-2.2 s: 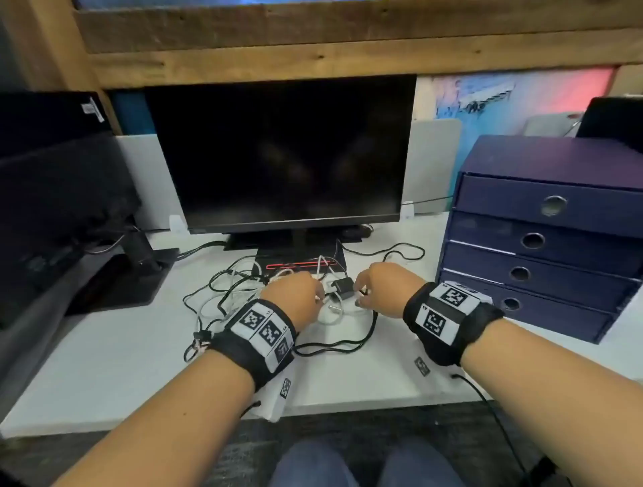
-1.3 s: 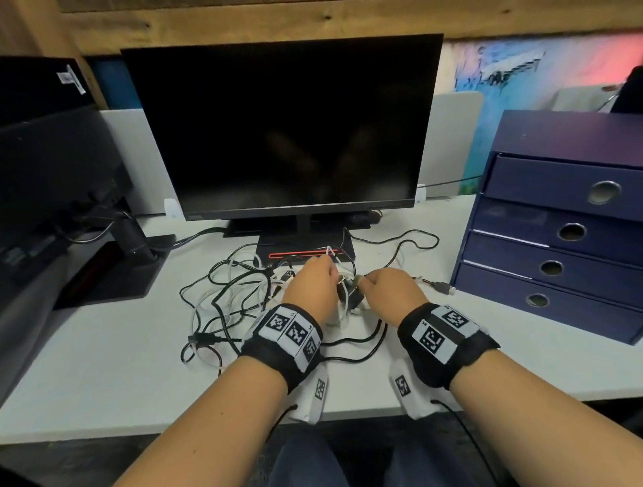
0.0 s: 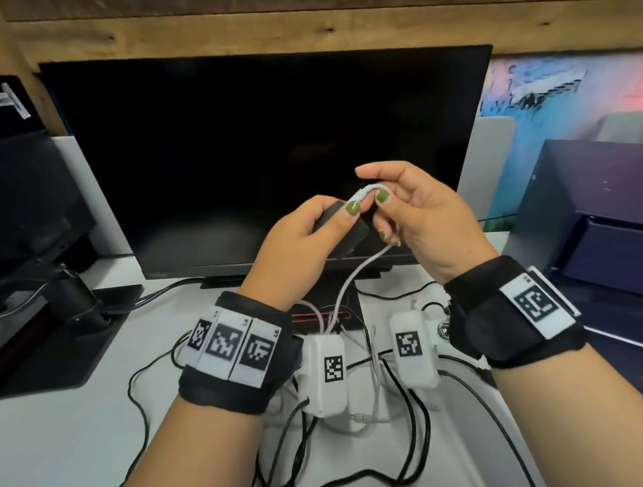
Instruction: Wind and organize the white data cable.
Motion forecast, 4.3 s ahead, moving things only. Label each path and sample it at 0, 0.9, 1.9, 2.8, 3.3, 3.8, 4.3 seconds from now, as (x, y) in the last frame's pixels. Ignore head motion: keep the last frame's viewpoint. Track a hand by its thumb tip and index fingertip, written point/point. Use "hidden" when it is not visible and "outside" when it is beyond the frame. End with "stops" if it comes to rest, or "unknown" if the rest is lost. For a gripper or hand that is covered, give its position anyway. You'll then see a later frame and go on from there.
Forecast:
white data cable with black charger: (358, 231) (340, 250) (330, 271) (337, 276) (340, 274) (337, 269) (335, 270)
left hand: (357, 205)/(360, 213) (317, 225)/(338, 220) (325, 245)/(325, 230) (331, 276)/(350, 233) (334, 268)/(351, 236) (322, 247)/(334, 231) (340, 253)/(351, 225)
right hand: (376, 193)/(358, 173) (365, 219)/(350, 224) (343, 280)/(329, 256) (361, 266)/(341, 269) (351, 284)/(342, 246) (362, 260)/(344, 255) (344, 276)/(324, 270)

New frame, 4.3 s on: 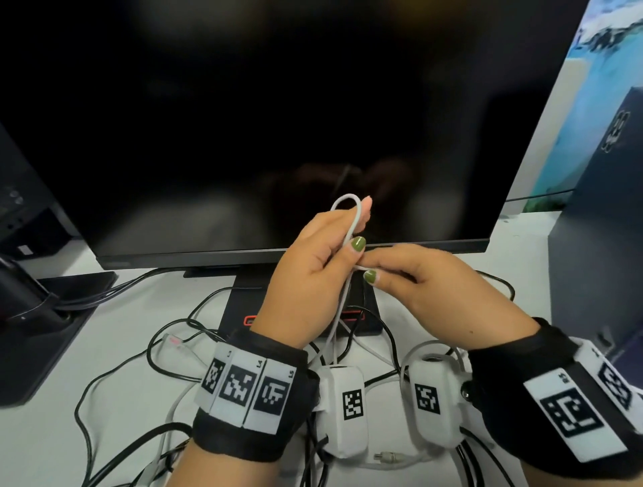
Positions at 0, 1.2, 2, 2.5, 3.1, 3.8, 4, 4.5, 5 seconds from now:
white data cable with black charger: (350, 263) (365, 230) (377, 248) (344, 254) (369, 244) (334, 254) (342, 248) (380, 252) (336, 220)
left hand: (356, 239)/(373, 198) (317, 218)/(344, 227) (318, 213)/(346, 237) (325, 207)/(358, 187) (347, 233)/(370, 220) (308, 209)/(333, 216) (345, 222)/(360, 231) (377, 235)/(393, 253) (320, 183)/(342, 192)
right hand: (362, 272)/(334, 263) (483, 207)/(471, 201) (409, 237)/(397, 231) (398, 268)/(363, 249) (391, 233)/(371, 229) (373, 256)/(375, 258) (361, 258)/(362, 262) (400, 225)/(389, 190) (368, 242)/(366, 222)

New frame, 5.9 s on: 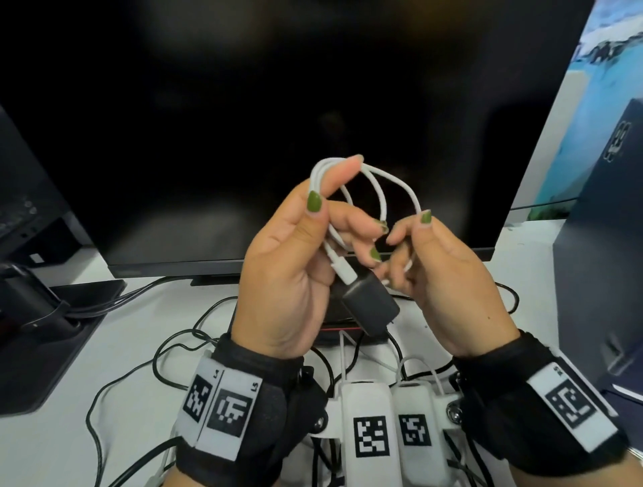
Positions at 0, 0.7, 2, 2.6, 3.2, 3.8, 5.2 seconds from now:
white data cable with black charger: (360, 231) (346, 228) (369, 240) (362, 250) (340, 238) (362, 248) (369, 276)
left hand: (322, 197)/(362, 167) (365, 231)/(380, 202) (360, 231)/(370, 259) (354, 204)/(373, 241) (349, 213)/(365, 214) (375, 247)/(396, 258) (353, 236)/(365, 270)
right hand: (422, 214)/(389, 242) (369, 272)/(360, 287) (431, 209)/(402, 205) (383, 248)/(365, 221) (362, 307)/(362, 309) (398, 240)/(377, 233) (377, 259)/(361, 258)

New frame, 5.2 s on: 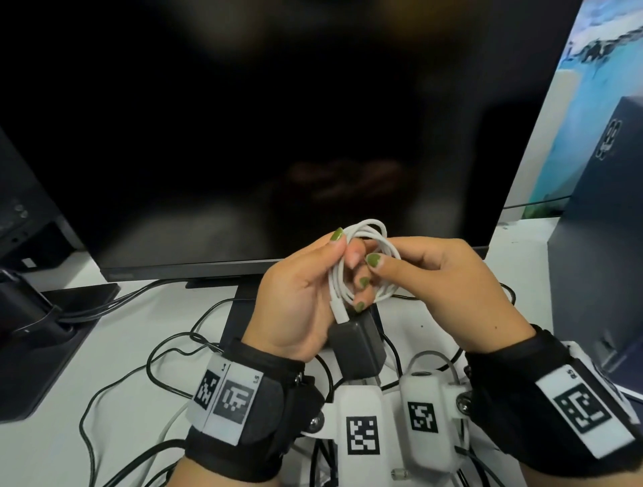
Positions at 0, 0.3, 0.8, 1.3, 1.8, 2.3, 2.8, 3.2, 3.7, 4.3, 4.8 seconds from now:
white data cable with black charger: hidden (369, 260) (366, 263) (357, 263) hidden (365, 245) hidden (361, 246) (398, 243) hidden hidden
left hand: (345, 236)/(357, 270) (354, 235)/(376, 239) (352, 238)/(366, 235) (345, 234)/(361, 232) (340, 233)/(358, 231) (331, 221)/(342, 221) (324, 218)/(335, 219) (329, 221)/(340, 221) (345, 225)/(355, 224) (448, 258)/(466, 259) (554, 375)/(541, 339)
right hand: (370, 259)/(354, 258) (378, 245)/(364, 244) (377, 255)/(375, 236) (377, 256)/(355, 232) (379, 252)/(350, 227) (371, 255)/(380, 242) (370, 265)/(382, 259) (373, 255)/(372, 238) (385, 250)/(390, 231) (448, 376)/(450, 330) outside/(601, 425)

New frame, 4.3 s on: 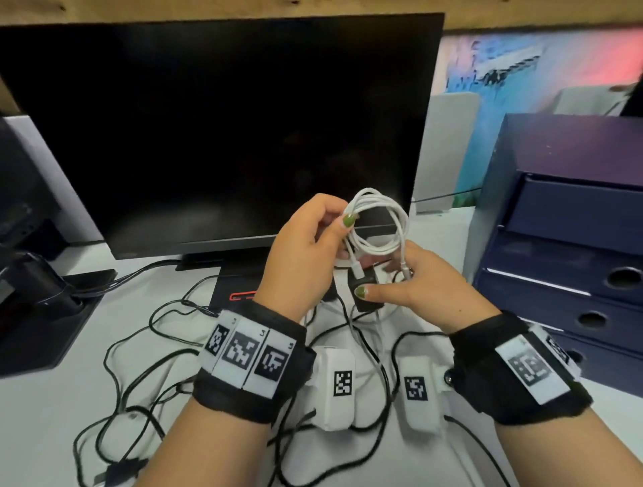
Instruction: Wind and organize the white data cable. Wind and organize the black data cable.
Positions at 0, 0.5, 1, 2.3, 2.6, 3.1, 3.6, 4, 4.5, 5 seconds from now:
white data cable with black charger: (374, 236) (524, 370) (528, 436) outside stops
thick black data cable: (370, 437) (370, 437) hidden (376, 449) (399, 408) (405, 334) (395, 265) (391, 217) (331, 252) (330, 268)
left hand: (347, 215)/(357, 215) (416, 284)/(413, 266) (428, 353)/(420, 345) (370, 401)/(369, 372) (366, 365)/(350, 373) (317, 261)/(298, 197) (297, 223)/(318, 243) (294, 207)/(340, 207) (329, 196)/(349, 145) (336, 210)/(368, 152)
right hand: (355, 287)/(358, 262) (443, 357)/(445, 312) (469, 406)/(469, 383) (376, 377)/(372, 365) (397, 339)/(391, 313) (422, 279)/(396, 261) (434, 199)/(404, 180) (433, 167)/(417, 164) (325, 267)/(314, 242) (323, 275)/(320, 293)

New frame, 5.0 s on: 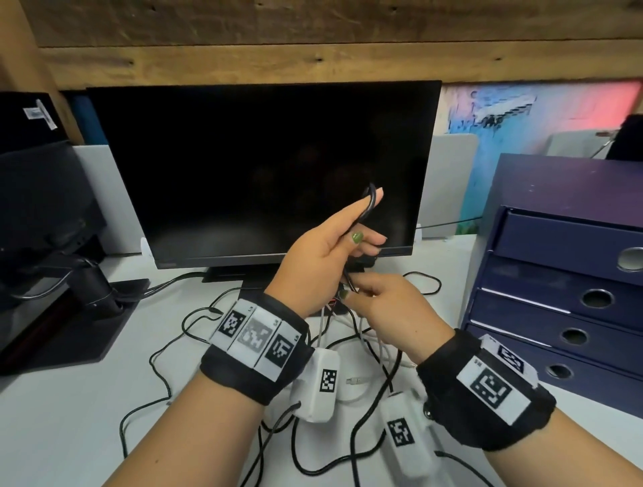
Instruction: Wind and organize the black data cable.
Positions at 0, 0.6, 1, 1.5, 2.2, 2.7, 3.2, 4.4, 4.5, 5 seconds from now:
thick black data cable: (352, 276) (358, 284) (396, 256) (385, 257) (369, 272) (364, 277) (356, 276) (378, 274) (371, 273) (355, 267)
left hand: (354, 233)/(381, 191) (344, 257)/(376, 224) (349, 239)/(374, 258) (375, 238)/(412, 249) (362, 244)/(406, 270) (352, 225)/(371, 267) (359, 220)/(371, 251) (380, 251)/(402, 289) (372, 239)/(395, 272) (376, 245)/(363, 263)
right hand: (342, 287)/(339, 301) (355, 286)/(336, 277) (401, 241)/(387, 235) (405, 208)/(388, 197) (413, 207)/(387, 225) (378, 244)/(366, 268) (339, 314)/(338, 316) (363, 274)/(357, 224) (363, 304)/(353, 269) (350, 309)/(338, 288)

